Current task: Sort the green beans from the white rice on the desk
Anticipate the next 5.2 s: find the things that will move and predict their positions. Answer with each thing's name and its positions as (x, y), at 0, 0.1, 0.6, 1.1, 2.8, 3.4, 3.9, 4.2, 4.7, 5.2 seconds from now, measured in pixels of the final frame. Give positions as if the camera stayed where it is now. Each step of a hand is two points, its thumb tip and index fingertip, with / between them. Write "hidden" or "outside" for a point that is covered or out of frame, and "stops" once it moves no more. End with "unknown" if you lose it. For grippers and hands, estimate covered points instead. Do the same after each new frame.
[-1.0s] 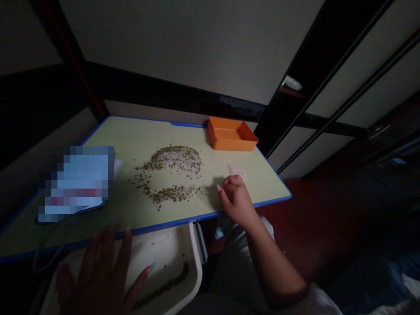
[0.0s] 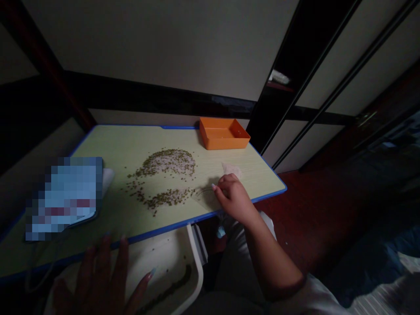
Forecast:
clear plastic fork: (207, 187) (211, 187) (208, 192) (205, 191) (231, 172) (190, 179) (179, 191) (183, 190) (192, 197) (186, 198)
right hand: (213, 187)/(216, 199) (216, 187)/(219, 199) (215, 191)/(218, 203) (212, 191)/(214, 203) (235, 172)/(235, 181) (196, 178)/(200, 186) (180, 190)/(188, 201) (187, 189)/(195, 199) (195, 194)/(200, 200) (189, 196)/(194, 202)

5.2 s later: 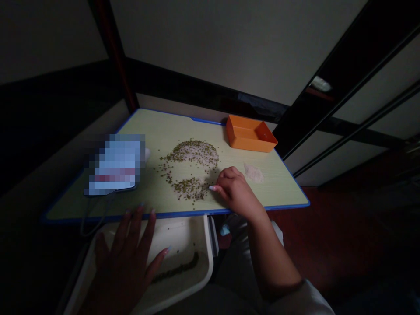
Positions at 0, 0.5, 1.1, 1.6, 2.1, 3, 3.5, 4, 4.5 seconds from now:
clear plastic fork: (207, 188) (209, 186) (211, 189) (209, 191) (205, 188) (205, 186) (194, 191) (195, 186) (193, 189)
right hand: (211, 187)/(214, 194) (213, 184)/(218, 192) (216, 187)/(220, 196) (214, 189)/(218, 196) (210, 188)/(214, 195) (208, 187)/(212, 197) (196, 191)/(201, 201) (198, 186)/(202, 197) (197, 189)/(202, 201)

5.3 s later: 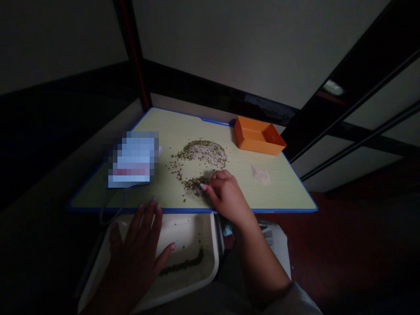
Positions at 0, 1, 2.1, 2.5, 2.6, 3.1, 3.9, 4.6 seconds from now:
clear plastic fork: (199, 186) (197, 183) (208, 181) (235, 179) (234, 179) (220, 179) (212, 177) (214, 191)
right hand: (203, 186)/(208, 197) (202, 183)/(206, 192) (212, 181)/(215, 190) (242, 179)/(242, 189) (240, 180)/(240, 189) (225, 180)/(227, 191) (217, 177)/(220, 189) (217, 191)/(223, 201)

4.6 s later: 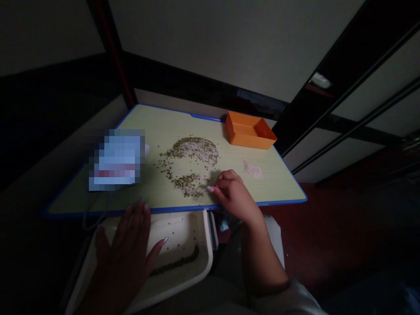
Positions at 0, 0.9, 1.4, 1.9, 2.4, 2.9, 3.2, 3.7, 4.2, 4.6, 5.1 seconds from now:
clear plastic fork: (205, 188) (204, 183) (201, 184) (199, 184) (200, 183) (200, 186) (200, 185) (190, 186) (181, 188) (195, 182) (222, 183)
right hand: (209, 188)/(216, 198) (208, 185)/(212, 197) (206, 185)/(213, 198) (204, 185)/(209, 197) (204, 183)/(209, 197) (204, 186)/(211, 200) (203, 185)/(210, 198) (194, 184)/(202, 195) (184, 187)/(191, 194) (200, 180)/(206, 192) (228, 181)/(233, 193)

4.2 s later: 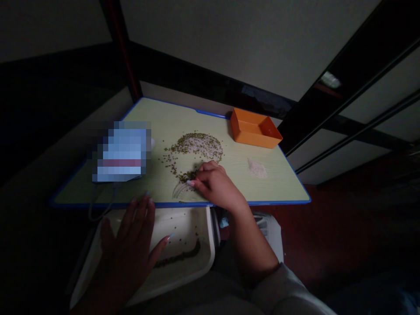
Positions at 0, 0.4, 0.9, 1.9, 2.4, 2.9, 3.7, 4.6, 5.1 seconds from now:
clear plastic fork: (185, 184) (200, 178) (226, 180) (221, 183) (221, 181) (218, 180) (222, 185) (214, 186) (214, 184)
left hand: (173, 239)/(152, 204) (172, 238)/(153, 204) (164, 232)/(152, 205) (163, 232)/(152, 205) (161, 231)/(151, 206) (164, 231)/(152, 205) (173, 238)/(153, 204) stops
right hand: (188, 183)/(195, 190) (205, 177)/(211, 188) (232, 178)/(237, 191) (227, 181)/(233, 194) (226, 180)/(231, 193) (223, 179)/(228, 190) (226, 183)/(233, 196) (219, 186)/(227, 200) (219, 184)/(227, 198)

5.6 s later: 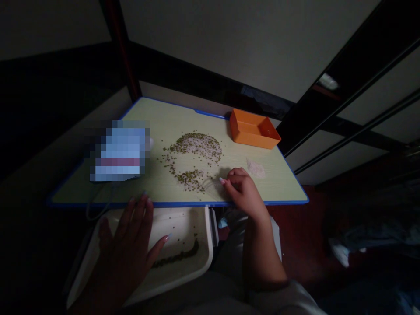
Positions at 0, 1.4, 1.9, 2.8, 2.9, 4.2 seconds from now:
clear plastic fork: (216, 181) (212, 191) (217, 187) (212, 189) (212, 190) (206, 186)
right hand: (221, 180)/(228, 193) (217, 187)/(225, 201) (222, 185)/(230, 199) (217, 186)/(226, 200) (217, 186)/(226, 200) (209, 187)/(215, 202)

